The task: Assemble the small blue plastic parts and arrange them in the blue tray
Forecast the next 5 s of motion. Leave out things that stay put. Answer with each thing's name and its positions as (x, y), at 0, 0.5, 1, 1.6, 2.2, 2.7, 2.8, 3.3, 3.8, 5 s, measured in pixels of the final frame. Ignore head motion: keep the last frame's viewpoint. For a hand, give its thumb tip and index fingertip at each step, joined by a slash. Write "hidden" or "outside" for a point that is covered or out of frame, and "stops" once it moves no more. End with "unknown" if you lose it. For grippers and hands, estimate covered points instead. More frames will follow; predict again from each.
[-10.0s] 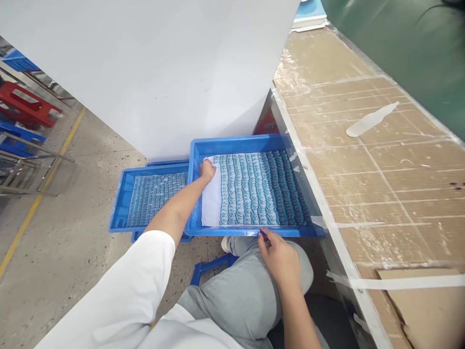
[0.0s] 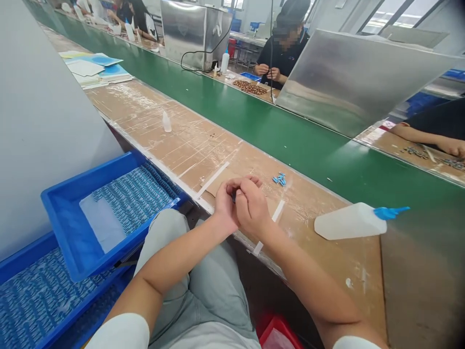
round blue plastic cap: hidden (228, 189) (233, 190) (237, 192) (223, 181) (220, 180) (221, 179) (221, 181) (224, 182) (229, 185)
small blue plastic stem: hidden hidden hidden hidden hidden hidden hidden hidden (265, 184) (248, 184)
round blue plastic cap: hidden (225, 197) (217, 196) hidden hidden (213, 191) (213, 190) hidden hidden hidden
left hand: (237, 181)/(248, 176) (229, 182)/(244, 176) (225, 184)/(232, 179) (238, 195)/(240, 188) (224, 184)/(222, 177) (218, 180)/(219, 175) (219, 181)/(219, 175) (219, 183)/(220, 178) (223, 185)/(224, 179) (227, 188)/(229, 183)
right hand: (239, 193)/(229, 191) (236, 201)/(233, 193) (237, 191)/(243, 181) (241, 193)/(243, 186) (273, 181)/(276, 177) (271, 185)/(271, 184) (270, 184)/(271, 182) (267, 183)/(266, 180) (263, 184)/(266, 182) (249, 186)/(252, 183)

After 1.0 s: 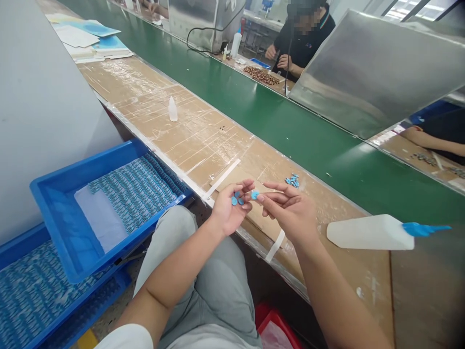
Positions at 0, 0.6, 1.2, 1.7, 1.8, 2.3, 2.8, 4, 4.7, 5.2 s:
round blue plastic cap: (254, 195) (258, 198) (240, 182) (235, 180) (237, 180) (237, 182) (240, 183) (245, 187) (253, 195) (252, 195)
small blue plastic stem: hidden hidden hidden hidden hidden hidden (280, 186) (264, 186) (262, 194) (260, 194)
round blue plastic cap: (235, 201) hidden hidden (227, 193) (227, 192) hidden hidden hidden hidden hidden
left hand: (245, 187)/(252, 182) (261, 201)/(261, 193) (241, 186)/(239, 178) (233, 181)/(233, 175) (234, 182)/(234, 175) (235, 184)/(235, 178) (238, 186)/(239, 180) (243, 190)/(245, 185) (252, 197)/(254, 192) (251, 196)/(252, 191)
right hand: (261, 198)/(264, 185) (264, 200)/(262, 190) (288, 183)/(291, 179) (284, 186)/(284, 185) (283, 186)/(283, 183) (281, 184)/(279, 181) (279, 186)/(280, 184) (266, 189)/(268, 186) (264, 198)/(268, 194) (261, 198)/(265, 194)

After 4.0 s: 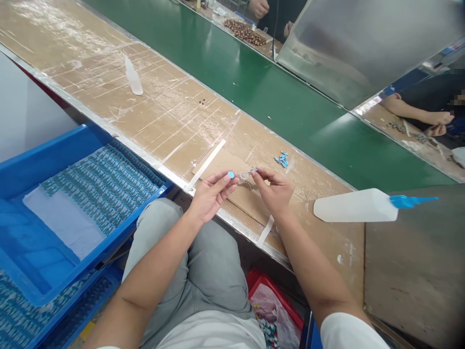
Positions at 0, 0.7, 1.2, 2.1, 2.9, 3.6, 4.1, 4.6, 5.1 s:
round blue plastic cap: (231, 174) (241, 184) (240, 183) (241, 189) (240, 210) (239, 209) (242, 217) stops
small blue plastic stem: (253, 171) (251, 182) (249, 182) (250, 187) (250, 202) (248, 200) (252, 206) stops
left hand: (230, 178)/(231, 172) (240, 186)/(242, 179) (239, 186)/(240, 179) (242, 194)/(241, 185) (242, 215)/(235, 204) (240, 212)/(232, 204) (243, 220)/(232, 211) stops
right hand: (255, 174)/(257, 169) (254, 187)/(258, 181) (250, 187)/(254, 181) (248, 192)/(253, 185) (242, 208)/(248, 195) (245, 207)/(251, 187) (239, 218)/(243, 195) (241, 216)/(247, 192) (240, 216)/(249, 196)

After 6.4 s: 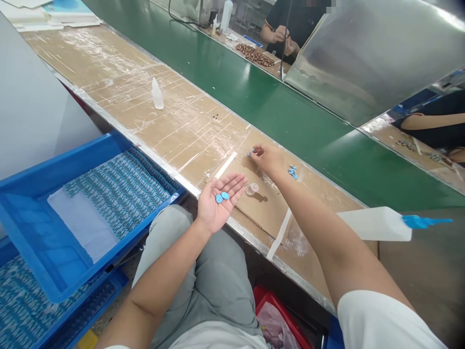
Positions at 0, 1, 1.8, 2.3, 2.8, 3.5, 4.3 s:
round blue plastic cap: (225, 196) (232, 201) (240, 197) (248, 195) (243, 188) stops
round blue plastic cap: (219, 199) (225, 205) (229, 207) hidden hidden hidden hidden
small blue plastic stem: hidden hidden hidden hidden hidden (279, 175) (274, 183)
left hand: (218, 177)/(236, 174) (224, 182)/(244, 179) (239, 190)/(248, 188) (245, 193)/(248, 188) (242, 191)/(243, 184) stops
right hand: (253, 154)/(253, 150) (235, 207)/(235, 197) (244, 204)/(243, 191) (265, 194)/(264, 183) (287, 175)/(284, 169) (279, 178)/(277, 175) (277, 182)/(277, 180)

